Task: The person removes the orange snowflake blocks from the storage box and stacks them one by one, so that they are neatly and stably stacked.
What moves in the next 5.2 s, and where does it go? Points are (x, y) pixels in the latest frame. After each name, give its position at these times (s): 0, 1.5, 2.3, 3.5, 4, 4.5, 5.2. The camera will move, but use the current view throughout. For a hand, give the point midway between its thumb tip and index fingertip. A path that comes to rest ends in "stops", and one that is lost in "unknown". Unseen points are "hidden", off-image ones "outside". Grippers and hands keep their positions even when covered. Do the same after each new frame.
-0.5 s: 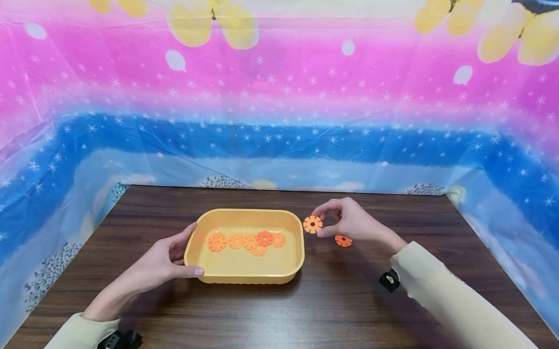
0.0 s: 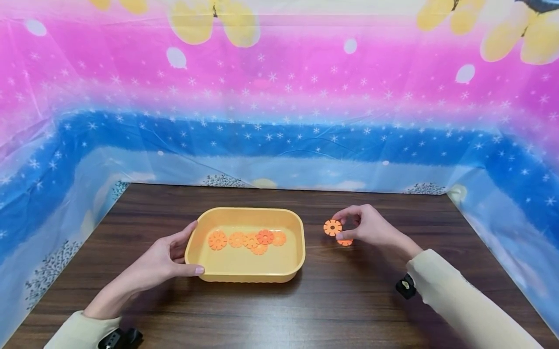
orange snowflake block: (333, 228) (345, 237) stops
right hand: (327, 226) (339, 234) (339, 235) (338, 234) (337, 226) (308, 215) (255, 225)

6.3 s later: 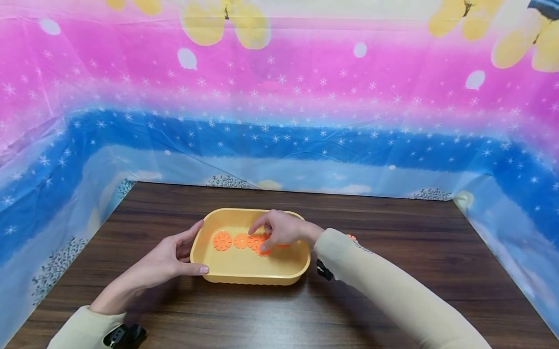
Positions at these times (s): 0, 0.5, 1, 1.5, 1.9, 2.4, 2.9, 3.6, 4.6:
orange snowflake block: (256, 242) (256, 243) (254, 248) (253, 250) (251, 251) (252, 251) (254, 245) (261, 240) (273, 236)
right hand: (251, 239) (253, 240) (251, 244) (250, 247) (249, 249) (250, 249) (252, 243) (257, 239) (267, 235)

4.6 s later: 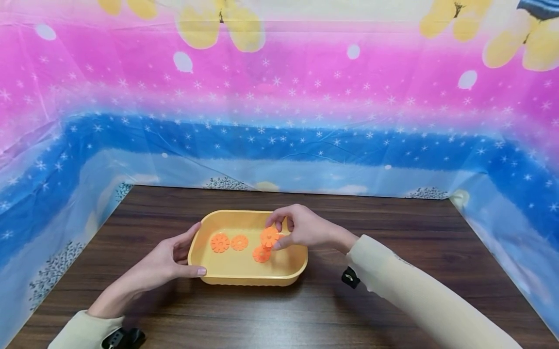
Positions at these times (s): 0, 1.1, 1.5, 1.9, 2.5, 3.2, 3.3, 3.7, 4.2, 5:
orange snowflake block: (270, 237) (309, 230) (327, 232) (340, 234) (348, 238) stops
right hand: (265, 236) (303, 230) (320, 231) (332, 233) (341, 237) stops

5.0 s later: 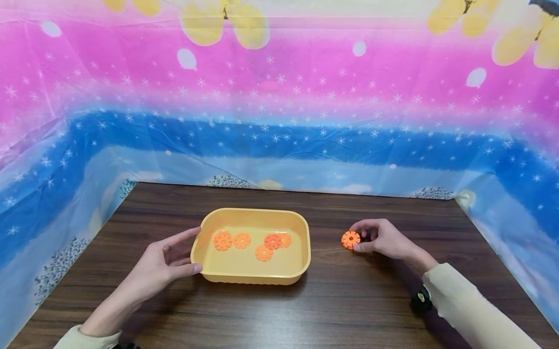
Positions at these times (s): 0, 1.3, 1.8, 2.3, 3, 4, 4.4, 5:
right hand: (344, 237) (343, 237) (343, 238) (340, 233) (303, 226) (263, 243) (257, 247) (255, 252)

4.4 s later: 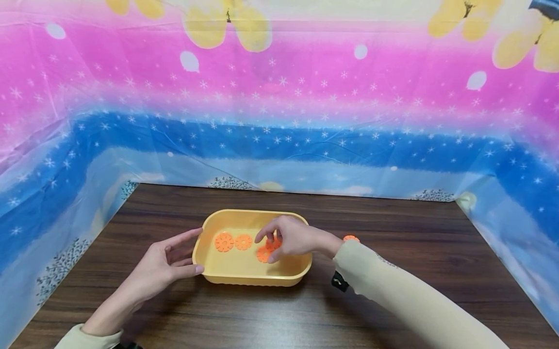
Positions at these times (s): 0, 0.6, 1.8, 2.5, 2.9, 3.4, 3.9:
right hand: (259, 249) (257, 253) (249, 256) stops

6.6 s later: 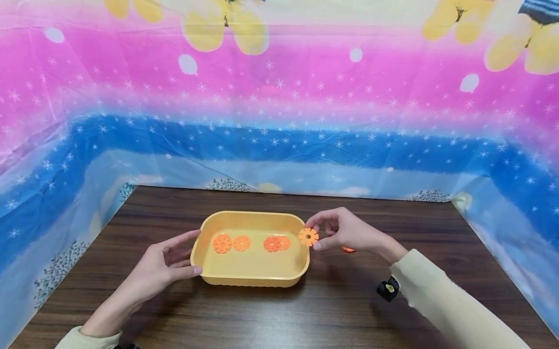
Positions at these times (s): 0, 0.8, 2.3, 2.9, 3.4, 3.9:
orange snowflake block: (308, 237) (346, 237) (348, 242) stops
right hand: (303, 235) (339, 235) (342, 241) (343, 240) (343, 241) (341, 234)

